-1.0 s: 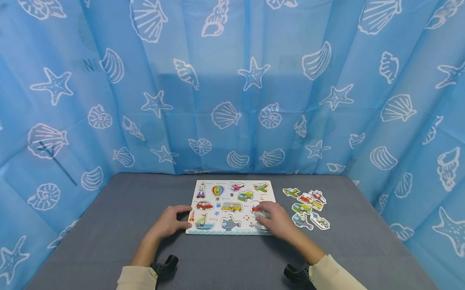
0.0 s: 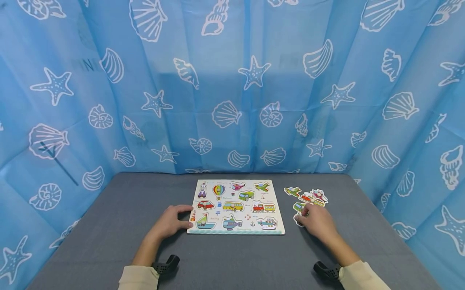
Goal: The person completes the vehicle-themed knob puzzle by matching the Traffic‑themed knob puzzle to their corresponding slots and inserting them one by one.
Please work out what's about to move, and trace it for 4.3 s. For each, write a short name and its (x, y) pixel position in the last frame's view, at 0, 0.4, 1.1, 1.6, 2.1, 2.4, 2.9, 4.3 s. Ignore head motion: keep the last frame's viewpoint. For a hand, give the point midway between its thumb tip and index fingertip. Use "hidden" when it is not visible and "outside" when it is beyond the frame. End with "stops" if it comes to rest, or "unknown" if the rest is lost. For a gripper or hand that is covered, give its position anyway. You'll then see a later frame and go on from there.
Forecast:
blue submarine puzzle piece: (299, 219) (299, 219) (281, 214) (263, 213) (251, 216) (246, 218) (238, 221) (230, 223)
right hand: (305, 219) (306, 219) (286, 212) (267, 210) (255, 212) (250, 214) (242, 218) (233, 221)

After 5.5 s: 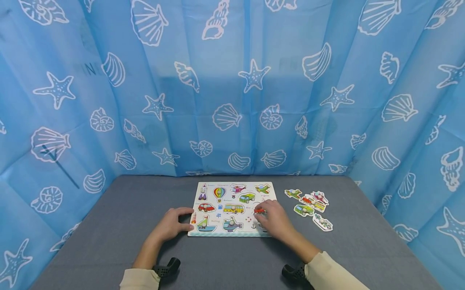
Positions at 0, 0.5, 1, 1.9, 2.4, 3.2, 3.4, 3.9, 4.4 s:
green airplane puzzle piece: (293, 194) (293, 194) (293, 194) (291, 193) (288, 191) (274, 187) (271, 187) (264, 187) (263, 188)
right hand: (260, 214) (281, 206) (290, 198) (299, 192) (296, 190) (281, 187) (278, 187) (270, 187) (267, 187)

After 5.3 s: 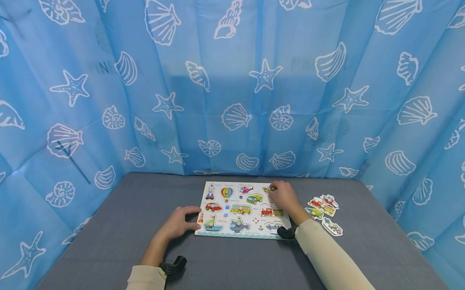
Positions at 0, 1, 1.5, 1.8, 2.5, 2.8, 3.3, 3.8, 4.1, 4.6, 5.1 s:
green truck puzzle piece: (315, 213) (315, 213) (315, 213) (311, 213) (311, 214) (307, 211) (297, 203) (284, 197) (274, 193) (264, 194) (254, 198)
right hand: (274, 191) (291, 207) (306, 211) (313, 212) (316, 214) (312, 211) (302, 203) (288, 196) (279, 194) (268, 195) (259, 197)

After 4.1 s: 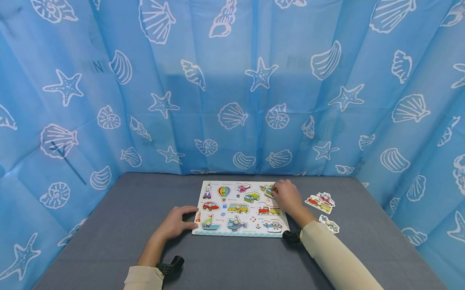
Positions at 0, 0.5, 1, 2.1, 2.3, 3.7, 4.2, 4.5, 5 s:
green truck puzzle piece: (271, 192) (261, 193) (251, 196) stops
right hand: (276, 192) (265, 193) (256, 195) (253, 197) (254, 199) (307, 217) (321, 221) (327, 223) (329, 224)

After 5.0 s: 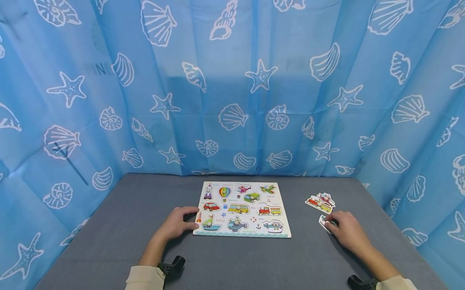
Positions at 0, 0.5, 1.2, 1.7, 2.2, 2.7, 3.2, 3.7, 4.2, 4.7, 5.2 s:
white ship puzzle piece: (326, 223) (325, 223) (319, 221) (303, 219) (289, 220) (278, 223) (271, 226) stops
right hand: (330, 224) (328, 224) (323, 222) (308, 220) (294, 220) (282, 223) (276, 226) (275, 227) (274, 226) (284, 212) (305, 203)

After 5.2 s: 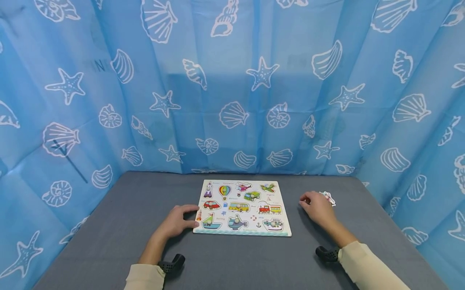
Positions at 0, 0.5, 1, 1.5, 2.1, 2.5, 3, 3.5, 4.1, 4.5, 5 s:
red and yellow train puzzle piece: (318, 203) (318, 203) (316, 202) (312, 202) (300, 205) (289, 205) (281, 207) (272, 208) (270, 208) stops
right hand: (305, 202) (318, 202) (324, 204) (319, 205) (305, 206) (295, 206) (286, 207) (278, 208) (274, 209) stops

